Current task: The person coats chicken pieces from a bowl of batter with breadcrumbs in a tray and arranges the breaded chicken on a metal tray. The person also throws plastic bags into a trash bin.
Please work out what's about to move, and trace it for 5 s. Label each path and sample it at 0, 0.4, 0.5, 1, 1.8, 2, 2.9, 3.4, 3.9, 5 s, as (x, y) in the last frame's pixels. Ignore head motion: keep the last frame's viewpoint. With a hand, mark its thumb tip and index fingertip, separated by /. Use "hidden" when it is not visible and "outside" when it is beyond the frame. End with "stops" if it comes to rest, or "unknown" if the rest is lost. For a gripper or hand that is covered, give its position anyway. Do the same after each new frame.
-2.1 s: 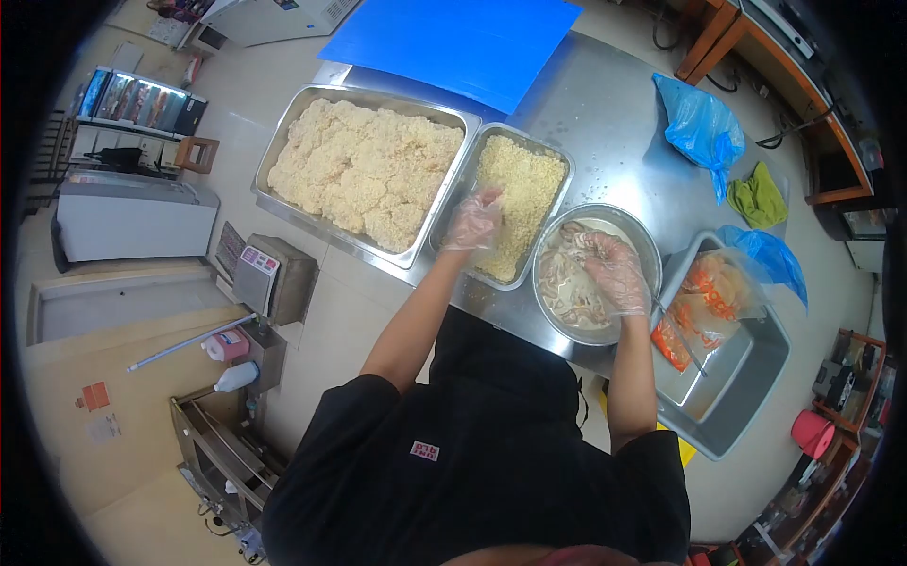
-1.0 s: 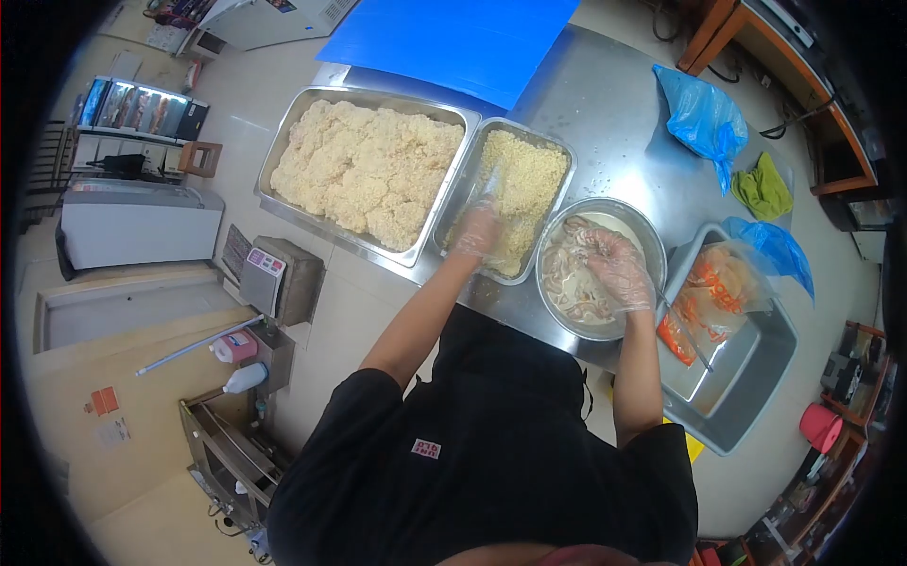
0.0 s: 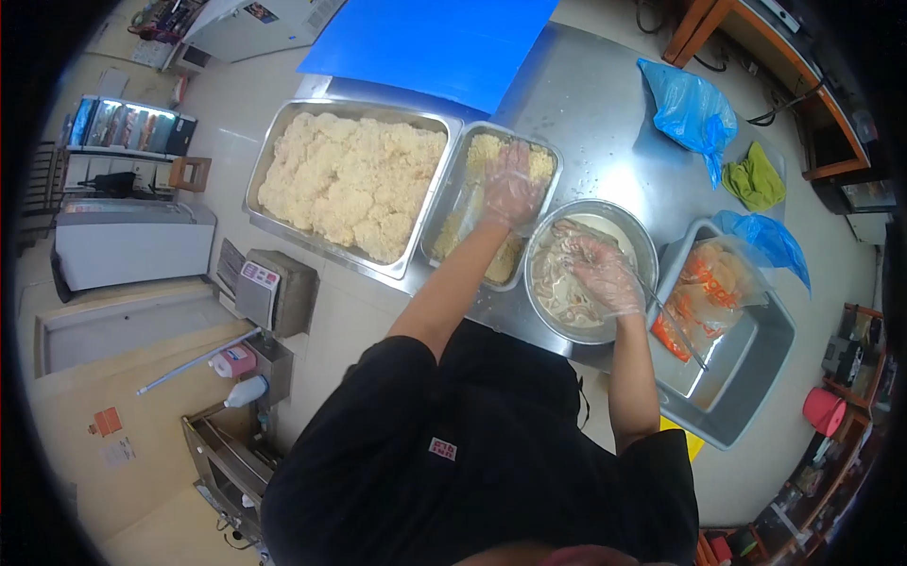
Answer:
breaded chicken piece: hidden hidden hidden (501, 196) (494, 203) (493, 204) (485, 205) (315, 174) (268, 189) (263, 197)
left hand: (541, 181)/(520, 146) (511, 220)/(524, 185) (509, 217)/(523, 185) (511, 193)/(505, 174) (504, 210)/(503, 194) (521, 200)/(518, 169) (498, 211)/(480, 184) (305, 163)/(299, 156) (274, 199)/(266, 202) (289, 174)/(276, 157)
right hand: (573, 268)/(571, 244) (580, 267)/(576, 244) (579, 267)/(575, 244) (578, 268)/(576, 243) (578, 270)/(575, 245) (577, 269)/(574, 245) (574, 268)/(574, 244) (577, 264)/(574, 242) (577, 275)/(578, 256) (588, 294)/(591, 270)

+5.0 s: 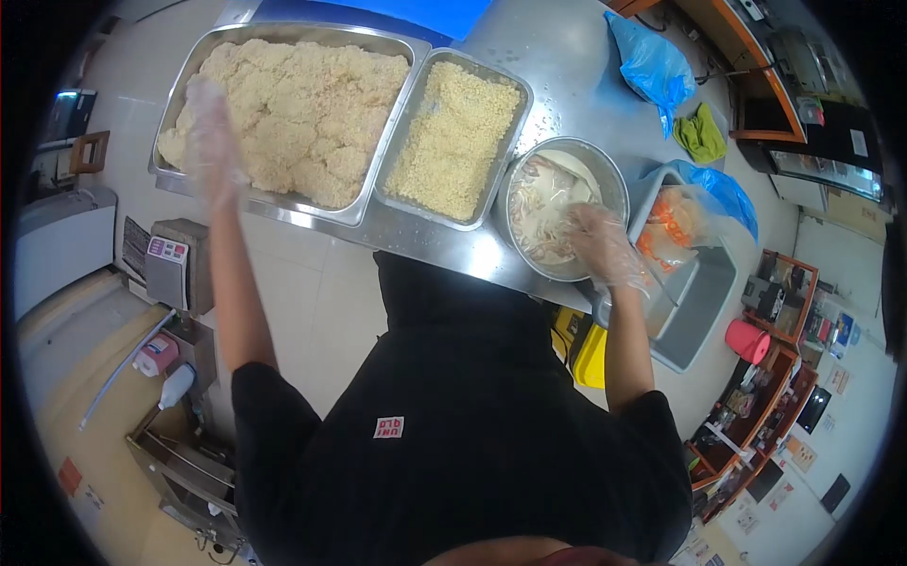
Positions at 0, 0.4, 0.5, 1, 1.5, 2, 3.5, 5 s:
breaded chicken piece: hidden hidden hidden hidden hidden (550, 216) (591, 231) (462, 124)
left hand: (219, 103)/(202, 84) (455, 163)/(449, 132) (448, 165)/(442, 140) (447, 167)/(438, 153) (446, 164)/(438, 158) (446, 163)/(443, 162) (480, 162)/(473, 125) (472, 203)/(421, 142)
right hand: (571, 232)/(571, 208) (517, 211)/(524, 201) (523, 215)/(529, 201) (561, 213)/(562, 188) (547, 211)/(539, 193) (545, 229)/(548, 213) (603, 242)/(605, 220) (509, 156)/(522, 145)

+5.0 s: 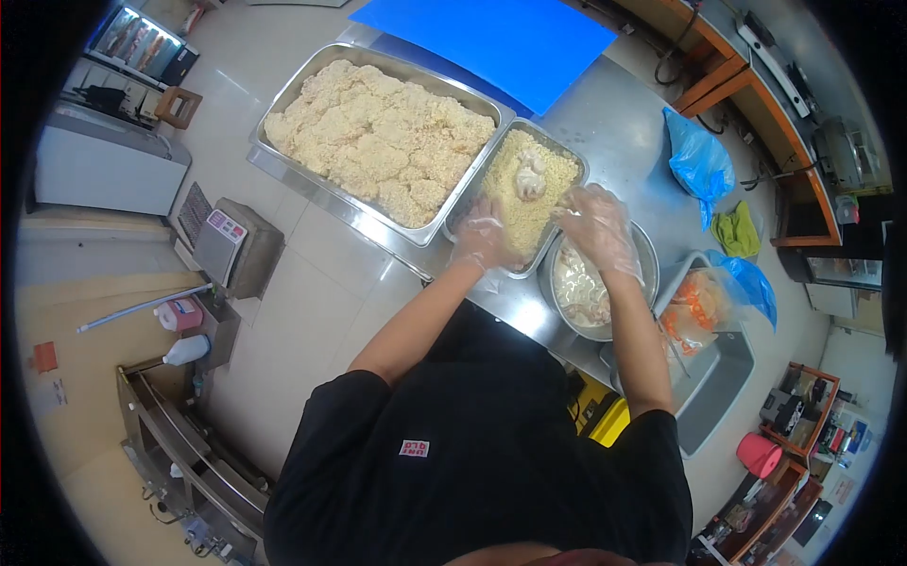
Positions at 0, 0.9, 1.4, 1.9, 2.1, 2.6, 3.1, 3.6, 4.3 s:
left hand: (524, 254)/(492, 193) (529, 198)/(508, 174) (518, 194)/(508, 173) (564, 193)/(563, 174) (551, 212)/(546, 197) (518, 239)/(500, 205) (515, 228)/(494, 194) (520, 213)/(500, 180) (557, 193)/(522, 147)
right hand: (562, 212)/(575, 206) (598, 257)/(601, 240) stops

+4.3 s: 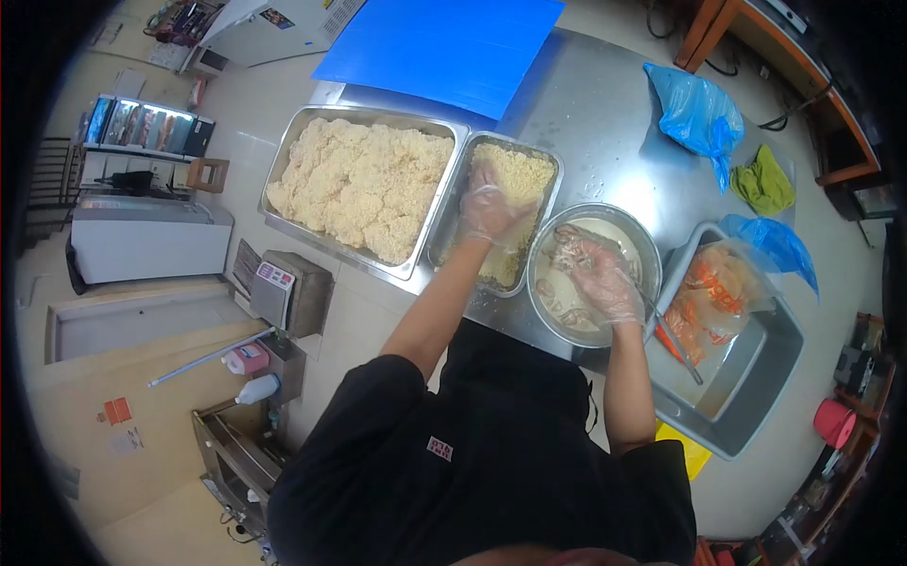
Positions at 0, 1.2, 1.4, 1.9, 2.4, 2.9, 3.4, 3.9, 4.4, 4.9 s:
breaded chicken piece: hidden hidden hidden (492, 183) (527, 181) (507, 193) (484, 208) (487, 208) (322, 164) (292, 182)
left hand: (532, 196)/(485, 159) (535, 191)/(513, 149) (517, 215)/(517, 175) (499, 196)/(503, 177) (523, 197)/(533, 174) (507, 194)/(505, 182) (508, 197)/(490, 173) (496, 218)/(473, 197) (318, 156)/(303, 147) (293, 174)/(287, 171)
right hand: (571, 265)/(572, 242) (567, 266)/(571, 245) (567, 265)/(571, 246) (573, 264)/(575, 245) (578, 265)/(583, 244) (582, 266)/(583, 243) (581, 266)/(582, 244) (576, 266)/(578, 243) (586, 267)/(595, 248) (588, 284)/(597, 273)

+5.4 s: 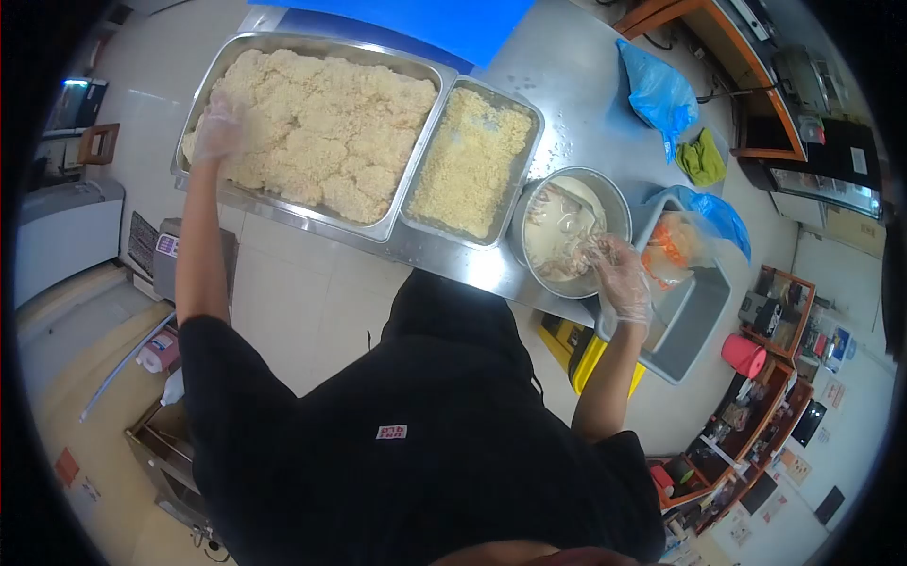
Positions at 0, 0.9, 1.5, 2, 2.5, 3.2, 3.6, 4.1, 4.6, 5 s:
handful of breadcrumb clumps: hidden hidden hidden hidden hidden hidden hidden hidden (459, 135) (492, 152)
left hand: (240, 110)/(230, 89) (488, 234)/(480, 201) (485, 238)/(478, 214) (488, 239)/(479, 214) (481, 243)/(466, 195) (485, 209)/(489, 164) (493, 154)/(488, 125) (519, 180)/(526, 154) (465, 146)/(465, 135) (506, 158)/(504, 154)
right hand: (590, 252)/(596, 242) (564, 260)/(572, 243) (566, 258)/(576, 239) (564, 257)/(572, 238) (568, 260)/(573, 241) (569, 262)/(577, 242) (569, 262)/(576, 244) (566, 261)/(573, 245) (565, 260)/(571, 243) (559, 259)/(563, 249)

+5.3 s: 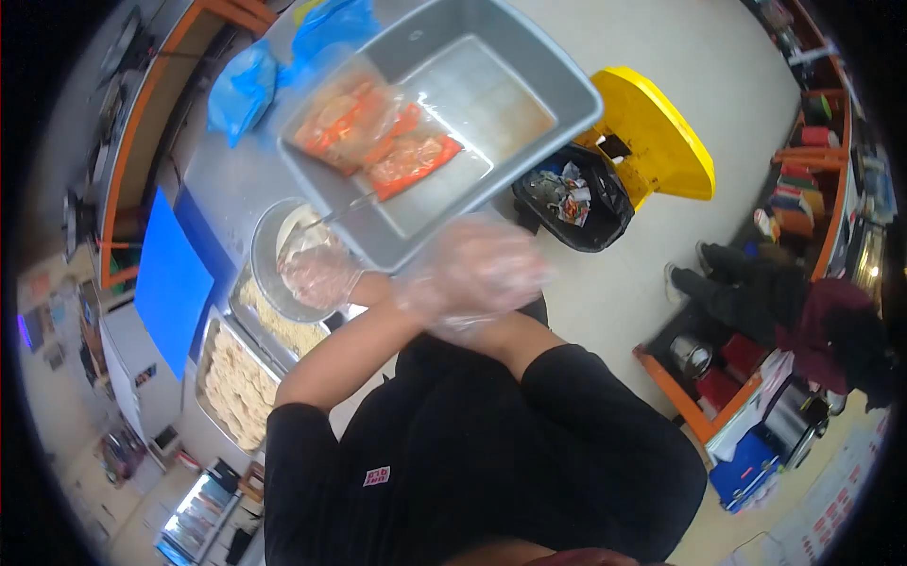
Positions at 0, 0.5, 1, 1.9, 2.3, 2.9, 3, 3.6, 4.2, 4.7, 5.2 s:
handful of breadcrumb clumps: (503, 262) (602, 176) hidden hidden hidden hidden hidden hidden hidden hidden hidden
handful of breadcrumb clumps: hidden hidden hidden hidden hidden hidden hidden (250, 302) (589, 235) hidden hidden
left hand: (520, 278)/(514, 266) (615, 206)/(614, 193) (608, 190)/(617, 172) (273, 313)/(254, 317) (278, 288)/(256, 278) (261, 287)/(245, 279) (265, 283)/(249, 273) (252, 299)/(248, 297) (593, 253)/(588, 242) (636, 209)/(627, 197) (223, 321)/(224, 301)
right hand: (338, 286)/(333, 272) (401, 290)/(395, 275) (307, 291)/(301, 277) (311, 289)/(301, 271) (311, 289)/(299, 272) (307, 294)/(298, 278) (309, 293)/(300, 277) (311, 293)/(302, 276) (313, 285)/(307, 270) (298, 281)/(290, 263) (305, 281)/(294, 265)

